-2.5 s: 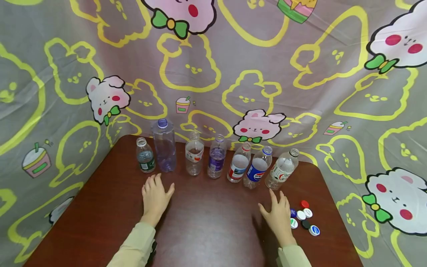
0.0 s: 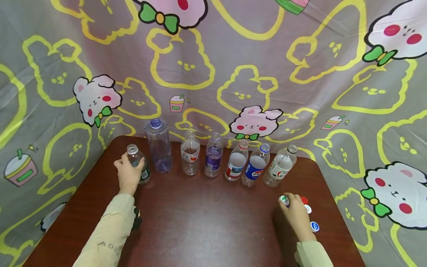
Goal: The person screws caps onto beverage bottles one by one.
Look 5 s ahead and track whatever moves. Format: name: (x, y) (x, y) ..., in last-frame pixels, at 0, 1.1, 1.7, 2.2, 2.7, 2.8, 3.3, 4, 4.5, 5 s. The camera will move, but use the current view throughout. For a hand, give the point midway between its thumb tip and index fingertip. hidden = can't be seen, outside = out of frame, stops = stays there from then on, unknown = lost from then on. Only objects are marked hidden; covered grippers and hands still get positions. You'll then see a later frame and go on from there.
small bottle with green label: (139, 165) (206, 183) (212, 184) stops
white cap with green logo: (284, 200) (232, 170) (215, 167) stops
left hand: (134, 156) (207, 173) (214, 175) stops
right hand: (283, 199) (229, 170) (212, 166) (209, 170) stops

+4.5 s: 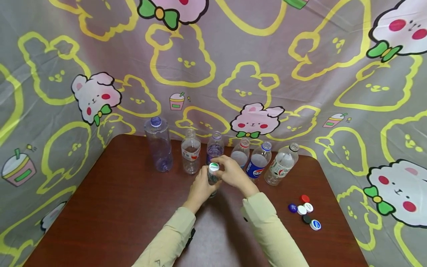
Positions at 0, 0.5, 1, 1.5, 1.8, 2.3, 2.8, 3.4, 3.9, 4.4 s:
small bottle with green label: (213, 182) (213, 182) (213, 182) (213, 182) (212, 183) (213, 183) (213, 183) (187, 185) (153, 176) (129, 174)
white cap with green logo: (213, 167) (213, 167) (214, 168) (214, 167) (214, 168) (214, 168) (213, 167) (185, 170) (147, 161) (123, 159)
left hand: (216, 176) (215, 177) (215, 177) (214, 178) (214, 178) (214, 178) (214, 177) (186, 180) (150, 172) (125, 170)
right hand: (211, 168) (211, 169) (211, 169) (211, 169) (212, 168) (211, 169) (211, 168) (255, 175) (310, 198) (311, 207)

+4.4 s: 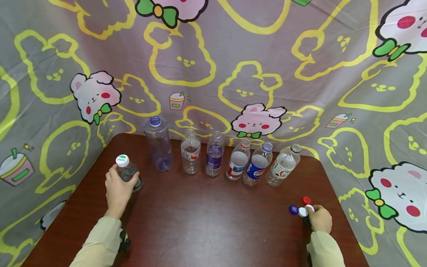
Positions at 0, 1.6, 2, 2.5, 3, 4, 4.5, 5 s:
white cap with green logo: (122, 159) (114, 156) stops
tall purple-tinted bottle: (159, 145) (159, 145) (159, 145) (159, 145) (160, 147) (195, 175) (217, 178) (217, 179)
white cap with red lettering: (310, 208) hidden (320, 195) (312, 189) (308, 181) (268, 163) (236, 155) (226, 154)
left hand: (125, 170) (115, 164) (140, 149) (149, 132) (153, 132) (195, 158) (218, 164) (219, 165)

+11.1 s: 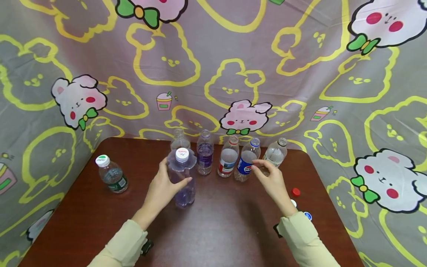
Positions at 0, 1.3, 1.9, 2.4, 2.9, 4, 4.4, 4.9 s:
tall purple-tinted bottle: (183, 179) (145, 160) stops
white cap with red lettering: (182, 154) (138, 136) stops
clear bottle with white and red label: (179, 141) (179, 141) (179, 141) (179, 141) (180, 153) (183, 161) (192, 173) (207, 183)
plain white cap: (294, 203) (291, 203) (294, 200) (297, 196) (296, 190) (282, 179) (271, 174) (243, 167)
left hand: (178, 168) (137, 150) (143, 157) (179, 157) (176, 145) (181, 155) (191, 166) (206, 173)
right hand: (252, 165) (291, 204) (295, 201) (298, 196) (296, 191) (282, 179) (270, 174) (242, 168)

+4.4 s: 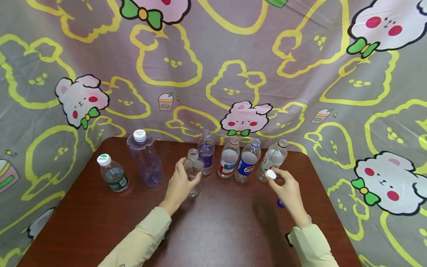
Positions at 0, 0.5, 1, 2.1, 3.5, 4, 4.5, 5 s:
clear bottle with white and red label: (193, 172) (208, 181) (214, 182) stops
plain white cap: (271, 174) (243, 167) (224, 162) (215, 164) stops
left hand: (192, 165) (207, 173) (213, 177) stops
right hand: (270, 175) (242, 168) (222, 163) (213, 164) stops

